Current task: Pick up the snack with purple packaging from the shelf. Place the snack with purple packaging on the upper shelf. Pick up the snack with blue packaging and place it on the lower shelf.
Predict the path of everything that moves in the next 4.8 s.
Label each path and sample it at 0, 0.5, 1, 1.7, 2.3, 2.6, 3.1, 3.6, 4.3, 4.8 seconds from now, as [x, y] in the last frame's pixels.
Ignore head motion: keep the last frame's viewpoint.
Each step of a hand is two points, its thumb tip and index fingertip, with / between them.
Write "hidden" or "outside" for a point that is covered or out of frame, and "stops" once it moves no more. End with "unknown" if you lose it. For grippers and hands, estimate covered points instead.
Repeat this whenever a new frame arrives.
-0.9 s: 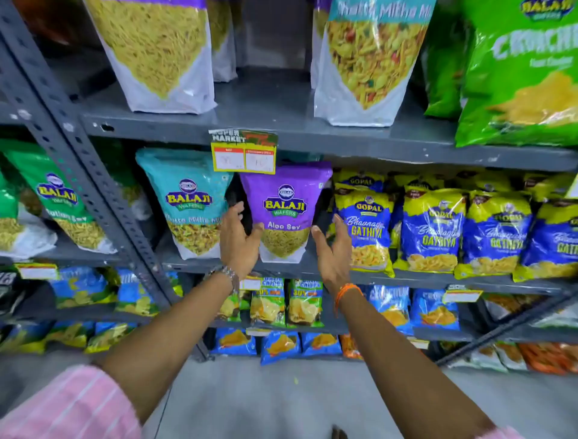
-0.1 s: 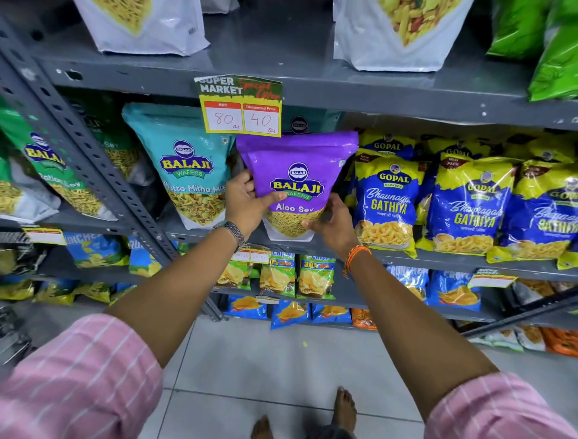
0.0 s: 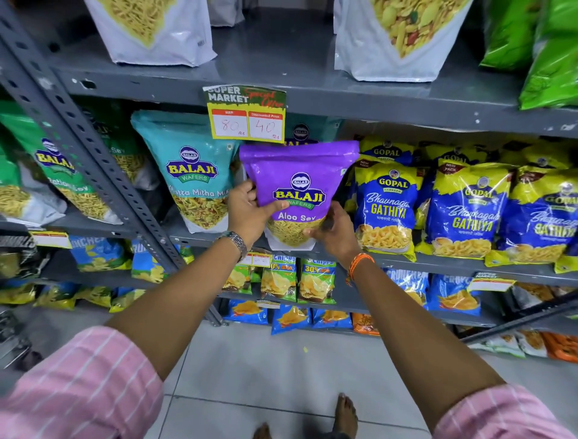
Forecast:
purple Balaji Aloo Sev pouch: [297, 194] [281, 198] [235, 33] outside outside outside stops
teal Balaji Khatta Mitha pouch: [397, 31] [397, 31] [397, 31] [397, 31] [397, 31] [397, 31] outside outside [343, 153] [302, 207]
left hand: [286, 208]/[271, 188] [271, 211]/[247, 190] outside outside outside outside [425, 16]/outside [433, 42]/outside [340, 235]/[300, 168] [308, 245]/[281, 213]
right hand: [304, 231]/[319, 207] [305, 246]/[321, 210] [281, 126]/[307, 68] outside outside outside outside outside [403, 156]/[421, 104] [321, 204]/[326, 181]

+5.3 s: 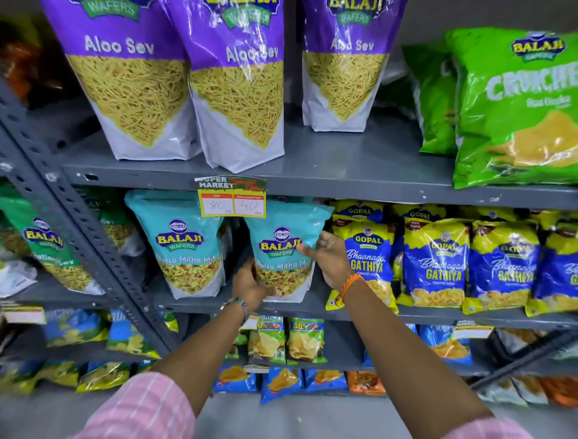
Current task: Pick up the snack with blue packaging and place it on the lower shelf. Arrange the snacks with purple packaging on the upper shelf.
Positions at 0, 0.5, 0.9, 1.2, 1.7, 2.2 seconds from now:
purple Balaji Aloo Sev pouch: [235, 63] [235, 63] [235, 63] [235, 63] [233, 54] [341, 43]
left hand: [284, 286]/[266, 258] [278, 297]/[247, 263] [259, 299]/[239, 266] [225, 202]/[200, 170] [239, 143]/[193, 107] [311, 132]/[287, 96]
right hand: [297, 251]/[300, 234] [301, 257]/[317, 232] [321, 243]/[332, 230] [296, 157]/[310, 140] [265, 111]/[266, 100] [353, 106]/[364, 90]

